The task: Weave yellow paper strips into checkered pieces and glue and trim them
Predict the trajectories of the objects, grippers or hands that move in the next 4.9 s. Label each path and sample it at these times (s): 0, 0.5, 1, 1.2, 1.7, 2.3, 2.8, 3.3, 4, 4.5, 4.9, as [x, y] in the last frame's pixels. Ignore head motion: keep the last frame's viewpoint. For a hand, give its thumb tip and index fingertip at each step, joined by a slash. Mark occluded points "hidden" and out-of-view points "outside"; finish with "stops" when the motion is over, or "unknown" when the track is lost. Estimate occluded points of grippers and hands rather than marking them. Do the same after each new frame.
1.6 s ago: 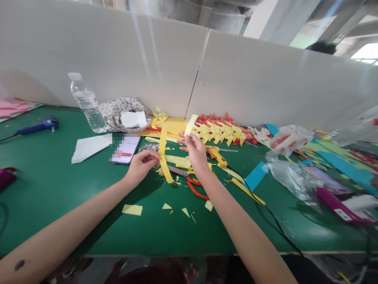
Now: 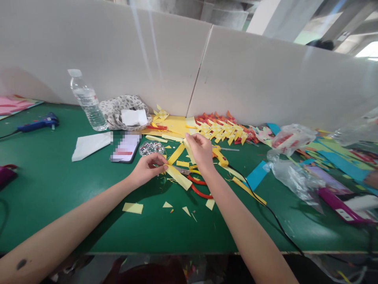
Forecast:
yellow paper strip weave: [175, 167] [176, 169] [175, 169] [175, 169] [175, 168] [175, 167] [174, 166] [173, 166] [170, 159] stops
pale yellow paper strip: [190, 151] [189, 151] [190, 151] [182, 146] [181, 144] [187, 154] [185, 154] [182, 156] [179, 151] [178, 153] [175, 154]
left hand: [169, 168]/[166, 165] [169, 169]/[167, 167] [170, 169]/[167, 167] [169, 168]/[167, 165] [169, 168]/[165, 163] [169, 166]/[165, 162] [167, 165]/[165, 163] [167, 164]/[166, 159] [164, 157]/[161, 152] stops
right hand: [187, 133]/[190, 145] [186, 135]/[189, 146] [186, 136]/[188, 146] [178, 141]/[183, 146] [179, 141]/[184, 142] [184, 137]/[186, 142] [181, 138]/[183, 142] [180, 139]/[182, 143] [174, 146]/[177, 141] [174, 153]/[175, 142] [173, 156]/[171, 148]

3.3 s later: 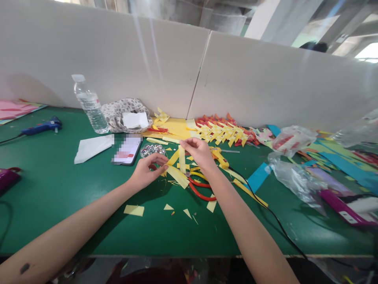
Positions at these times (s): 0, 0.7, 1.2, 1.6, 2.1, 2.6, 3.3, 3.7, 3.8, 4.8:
yellow paper strip weave: [174, 168] [171, 161] [171, 161] [170, 159] [173, 164] [173, 164] [171, 160] [175, 165] stops
pale yellow paper strip: [182, 159] [180, 154] [179, 156] [176, 157] [177, 167] [179, 167] [176, 164] [181, 169] [182, 169] [180, 166]
left hand: [168, 166]/[167, 162] [165, 160]/[162, 154] [165, 159]/[161, 153] [163, 158]/[160, 152] [166, 161]/[163, 155] [166, 161]/[163, 158] [163, 158]/[162, 156] [168, 162]/[167, 160] [167, 162]/[166, 159] [166, 159]/[163, 162]
right hand: [180, 141]/[183, 145] [175, 149]/[178, 143] [175, 155]/[176, 145] [174, 159]/[172, 151] [166, 162]/[166, 158] [168, 160]/[168, 156] [171, 158]/[170, 157] [168, 160]/[168, 157] [168, 161]/[168, 158] [168, 158]/[170, 156]

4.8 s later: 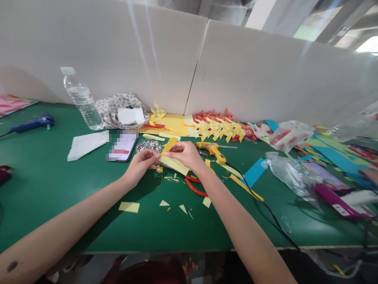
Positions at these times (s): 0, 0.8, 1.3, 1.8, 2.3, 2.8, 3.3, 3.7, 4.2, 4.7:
right hand: [164, 154]/[165, 152] [165, 154]/[166, 152] [163, 156]/[165, 153] [165, 155]/[168, 150] [164, 155]/[168, 145] [164, 157]/[170, 152] [162, 155]/[166, 160] [163, 155]/[170, 161] [172, 145]/[175, 151] [241, 186]/[244, 186]

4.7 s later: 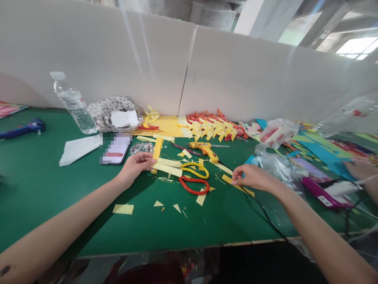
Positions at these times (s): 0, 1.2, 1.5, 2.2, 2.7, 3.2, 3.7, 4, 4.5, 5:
pale yellow paper strip: [224, 169] [214, 157] [187, 136] [172, 146] [170, 141] [169, 145] [170, 144] [171, 143] [168, 146] [165, 159]
right hand: [233, 183]/[235, 183] [220, 162]/[223, 166] [187, 140]/[191, 141] [170, 144]/[174, 137] [175, 139]/[174, 142] [173, 142]/[172, 143] [175, 141]/[173, 142] [176, 140]/[174, 142] [172, 143]/[170, 145] [167, 154]/[167, 157]

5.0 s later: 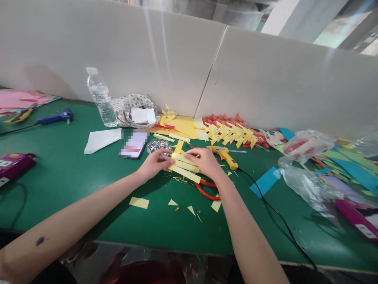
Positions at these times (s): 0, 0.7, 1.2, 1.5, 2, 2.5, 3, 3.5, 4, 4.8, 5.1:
pale yellow paper strip: [183, 159] [184, 162] [188, 168] [189, 167] [188, 167] [188, 167] [188, 167] [189, 168] [189, 167] [182, 158] [181, 161]
left hand: [176, 161]/[173, 155] [177, 163]/[175, 156] [178, 166]/[177, 158] [178, 166]/[177, 158] [178, 168]/[176, 159] [178, 167]/[175, 160] [177, 168]/[175, 160] [177, 169]/[175, 163] [178, 169]/[175, 164] [175, 156]/[173, 159] [176, 157]/[174, 160]
right hand: [185, 154]/[184, 157] [180, 159]/[182, 161] [179, 159]/[178, 159] [180, 159]/[180, 159] [180, 159]/[179, 157] [181, 159]/[183, 161] [183, 160]/[184, 142] [182, 161]/[183, 143] [180, 162]/[181, 142] [182, 155]/[179, 139] [175, 158]/[175, 141]

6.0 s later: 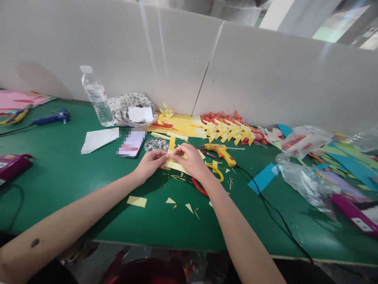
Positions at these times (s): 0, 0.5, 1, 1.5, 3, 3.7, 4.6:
yellow paper strip weave: [175, 160] [177, 160] [179, 162] [178, 164] [177, 164] [179, 166] [181, 166]
pale yellow paper strip: [178, 163] [180, 160] [183, 165] [181, 166] [182, 167] [183, 170] [185, 170]
pale yellow paper strip: [178, 156] [178, 153] [181, 158] [180, 160] [180, 161] [182, 163] [183, 164]
left hand: [172, 155]/[171, 157] [171, 154]/[170, 156] [172, 158]/[172, 158] [172, 155]/[173, 158] [171, 156]/[170, 158] [173, 158]/[171, 159] [173, 165]/[170, 160]
right hand: [170, 155]/[175, 158] [180, 146]/[182, 149] [176, 151]/[178, 151] [175, 153]/[178, 155] [176, 163]/[176, 151] [175, 165]/[177, 149] [175, 161]/[178, 145]

